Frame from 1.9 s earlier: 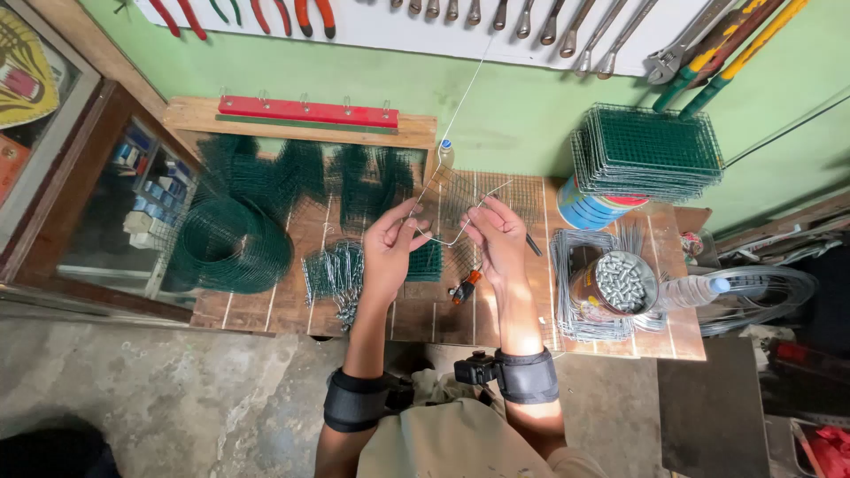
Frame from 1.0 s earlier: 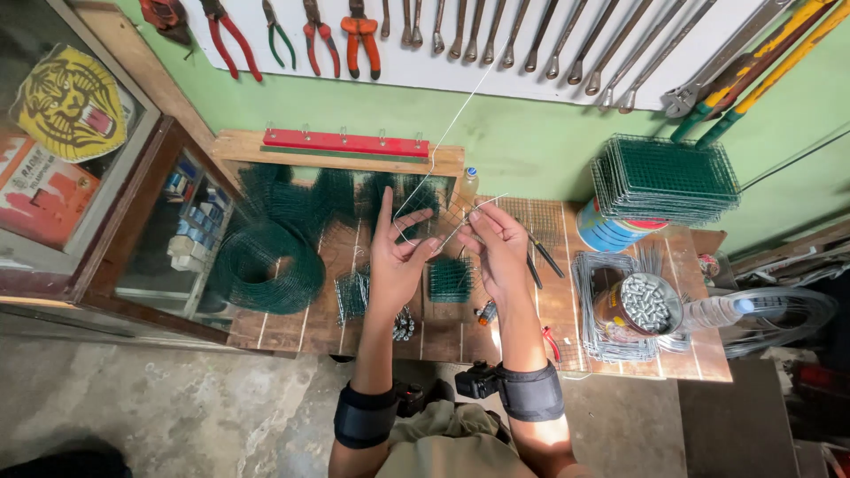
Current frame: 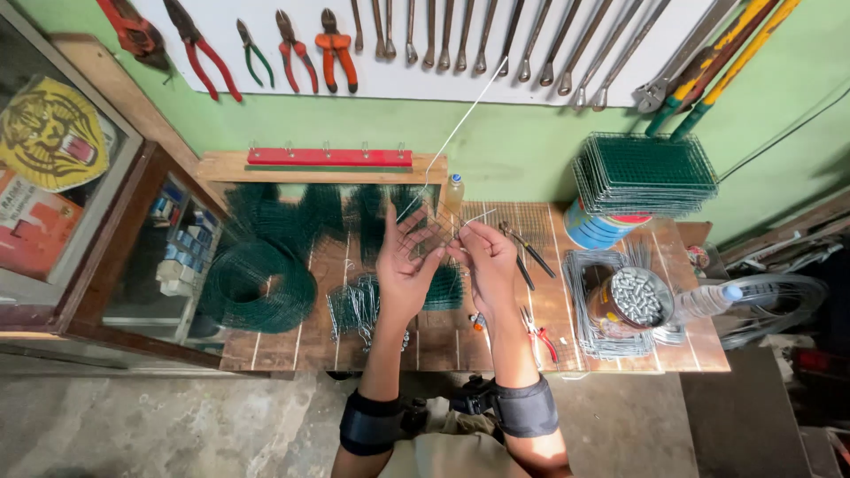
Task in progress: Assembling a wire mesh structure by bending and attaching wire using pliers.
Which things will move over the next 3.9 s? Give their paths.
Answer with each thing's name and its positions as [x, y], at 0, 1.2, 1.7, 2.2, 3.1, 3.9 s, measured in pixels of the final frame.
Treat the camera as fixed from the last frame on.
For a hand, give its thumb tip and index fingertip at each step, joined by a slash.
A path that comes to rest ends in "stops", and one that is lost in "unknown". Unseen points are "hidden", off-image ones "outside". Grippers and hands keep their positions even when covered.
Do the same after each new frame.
wire mesh piece with bent wire frame: [433, 226] [413, 235] [414, 231] [405, 239] [396, 246] [397, 251]
left hand: [439, 251]/[392, 201] [417, 258]/[390, 213] [418, 256]/[393, 212] [410, 266]/[387, 219] [402, 271]/[378, 223] [403, 274]/[382, 226]
right hand: [465, 233]/[462, 226] [455, 237]/[448, 223] [455, 236]/[449, 221] [448, 246]/[448, 206] [442, 259]/[431, 246] [443, 256]/[440, 253]

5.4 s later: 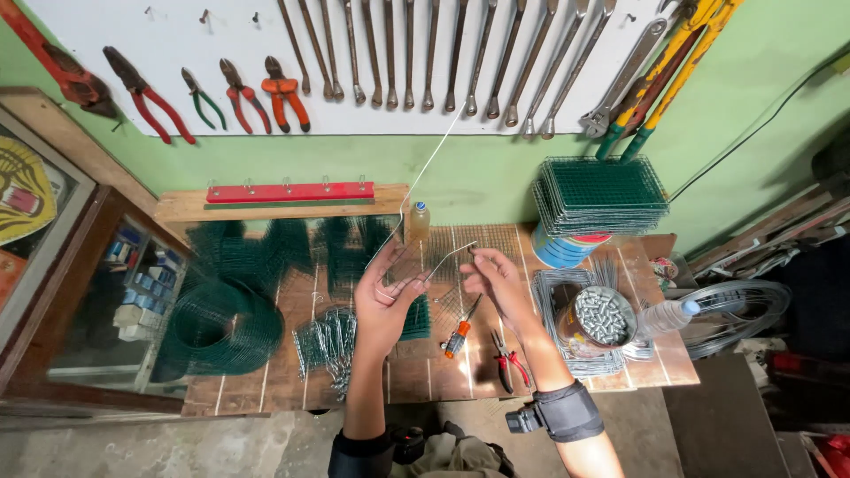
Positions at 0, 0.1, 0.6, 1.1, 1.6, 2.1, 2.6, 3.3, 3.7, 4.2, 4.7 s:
wire mesh piece with bent wire frame: [417, 259] [419, 253] [413, 250] [433, 257] [462, 270] [467, 266] [473, 269] [470, 282] [479, 285] [467, 277] [468, 293]
red and black long-nose pliers: [507, 361] [507, 361] [497, 350] [511, 324] [526, 285] [532, 285] [535, 288] [533, 294] [540, 293] [513, 289] [509, 306]
left hand: [418, 283]/[395, 241] [420, 277]/[397, 236] [418, 274]/[389, 236] [440, 282]/[409, 242] [467, 292]/[443, 252] [471, 291]/[450, 248] [474, 294]/[454, 251] [479, 311]/[455, 259] [491, 317]/[473, 263] [467, 297]/[450, 262] [467, 303]/[466, 286]
right hand: [480, 259]/[473, 252] [476, 276]/[472, 273] [488, 358]/[502, 327] [506, 317]/[506, 324] [514, 283]/[521, 293] [516, 283]/[519, 285] [517, 282]/[524, 291] [512, 292]/[524, 292] [515, 294]/[530, 279] [509, 283]/[499, 298] [507, 282]/[495, 309]

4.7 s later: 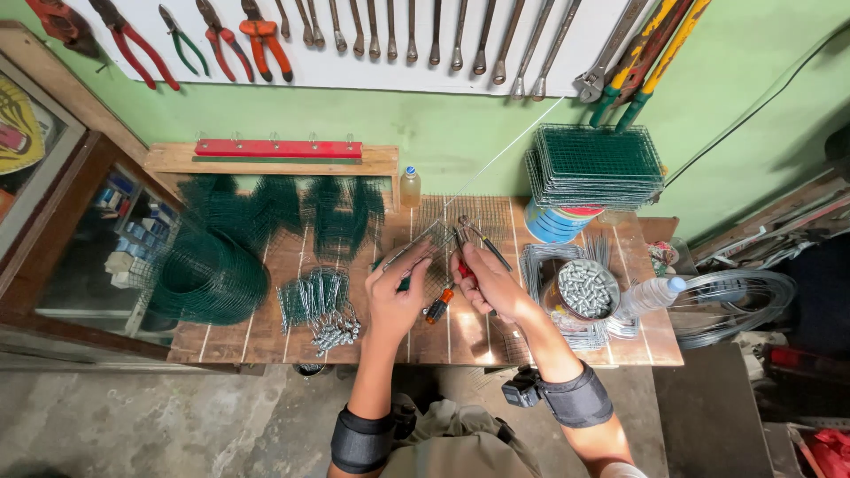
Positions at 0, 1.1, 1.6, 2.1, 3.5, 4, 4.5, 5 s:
wire mesh piece with bent wire frame: [425, 250] [430, 248] [430, 244] [432, 243] [419, 239] [391, 217] [391, 217] [349, 203]
red and black long-nose pliers: [464, 264] [468, 270] [467, 262] [469, 261] [450, 251] [462, 241] [446, 229] [406, 191]
left hand: [424, 260]/[423, 243] [436, 272]/[408, 227] [440, 266]/[409, 222] [440, 269]/[412, 222] [426, 267]/[394, 221] [401, 241]/[366, 200] [370, 228]/[344, 184] [321, 192]/[318, 166]
right hand: [470, 243]/[458, 271] [473, 251]/[464, 276] [477, 246]/[458, 266] [476, 249]/[466, 272] [454, 253]/[445, 265] [444, 239]/[443, 243] [427, 216]/[423, 229] [381, 188]/[390, 191]

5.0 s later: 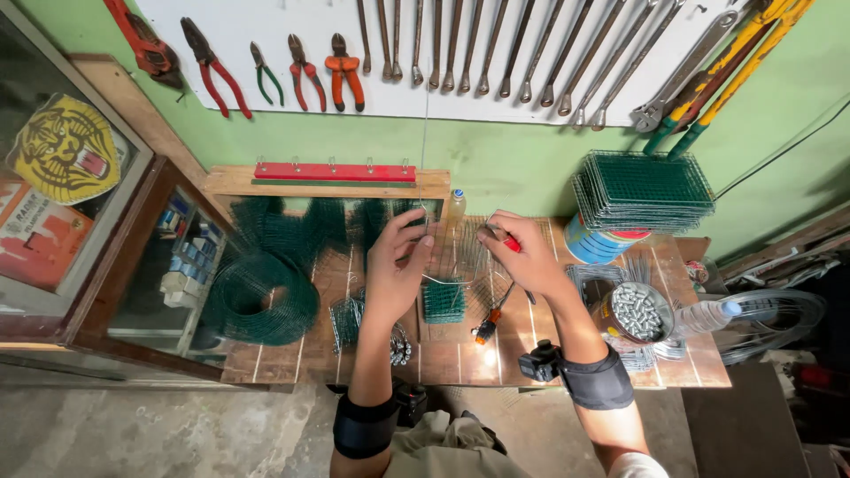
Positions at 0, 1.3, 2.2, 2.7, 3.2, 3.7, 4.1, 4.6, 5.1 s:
wire mesh piece with bent wire frame: [452, 250] [454, 245] [448, 246] [450, 250] [453, 254] [451, 258] [450, 259] [408, 232] [403, 231]
red and black long-nose pliers: [506, 239] [505, 243] [490, 256] [498, 262] [506, 262] [504, 265] [502, 267] [470, 278] [459, 281]
left hand: [429, 240]/[423, 214] [437, 267]/[428, 244] [433, 265]/[425, 240] [434, 274]/[425, 249] [437, 275]/[434, 256] [435, 278]/[432, 260] [434, 279]/[432, 262] [400, 258]/[394, 244] [397, 260]/[390, 244]
right hand: [481, 235]/[489, 238] [486, 226]/[483, 237] [492, 234]/[487, 227] [485, 237]/[478, 237] [492, 239]/[490, 246] [490, 242]/[489, 251] [488, 244]/[487, 253] [444, 265]/[453, 254] [432, 271]/[431, 254]

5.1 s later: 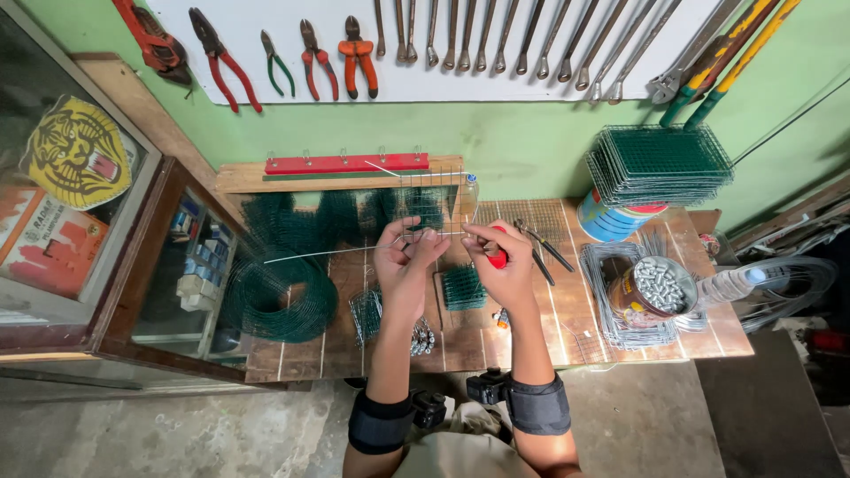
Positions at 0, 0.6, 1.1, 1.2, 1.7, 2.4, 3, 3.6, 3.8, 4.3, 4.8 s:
wire mesh piece with bent wire frame: [434, 204] [426, 202] [412, 203] [411, 203] [411, 202] [433, 210] [458, 199] [487, 191] [494, 191] [495, 189] [483, 196]
red and black long-nose pliers: [495, 252] [486, 245] [473, 241] [473, 239] [477, 243] [503, 202] [528, 208] [542, 221] [546, 221] [547, 220] [533, 236]
left hand: [430, 234]/[421, 219] [427, 233]/[418, 215] [414, 234]/[398, 206] [413, 235]/[397, 206] [416, 236]/[399, 207] [428, 240]/[410, 208] [459, 226]/[419, 206] [499, 221]/[478, 189] [504, 222]/[481, 190] [501, 221]/[488, 203] [492, 227]/[479, 212]
right hand: [466, 243]/[465, 226] [479, 251]/[459, 221] [450, 238]/[444, 221] [451, 238]/[442, 221] [459, 236]/[448, 223] [470, 191]/[473, 172] [508, 193]/[508, 190] [537, 237]/[519, 211] [543, 236]/[523, 217] [525, 234]/[520, 218] [502, 230]/[512, 227]

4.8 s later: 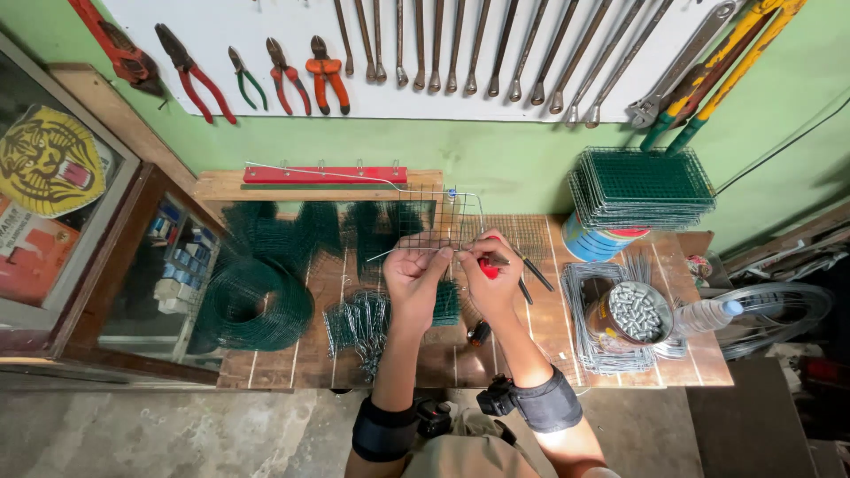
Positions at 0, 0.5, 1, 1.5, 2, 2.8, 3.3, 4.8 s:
wire mesh piece with bent wire frame: [440, 220] [421, 224] [386, 235] [385, 240] [393, 241] [400, 243] [403, 248] [396, 264]
red and black long-nose pliers: [489, 263] [472, 264] [428, 276] [422, 283] [427, 285] [448, 267] [450, 267] [431, 295]
left hand: [446, 252]/[435, 237] [433, 256]/[422, 242] [404, 256]/[384, 245] [409, 259]/[390, 248] [417, 261]/[401, 240] [411, 272]/[400, 245] [411, 277]/[405, 252] [417, 289]/[407, 268]
right hand: [459, 255]/[468, 252] [448, 255]/[453, 254] [422, 268]/[417, 279] [428, 270]/[421, 292] [436, 268]/[427, 294] [435, 269]/[443, 268] [438, 279]/[447, 268] [426, 298]/[428, 294]

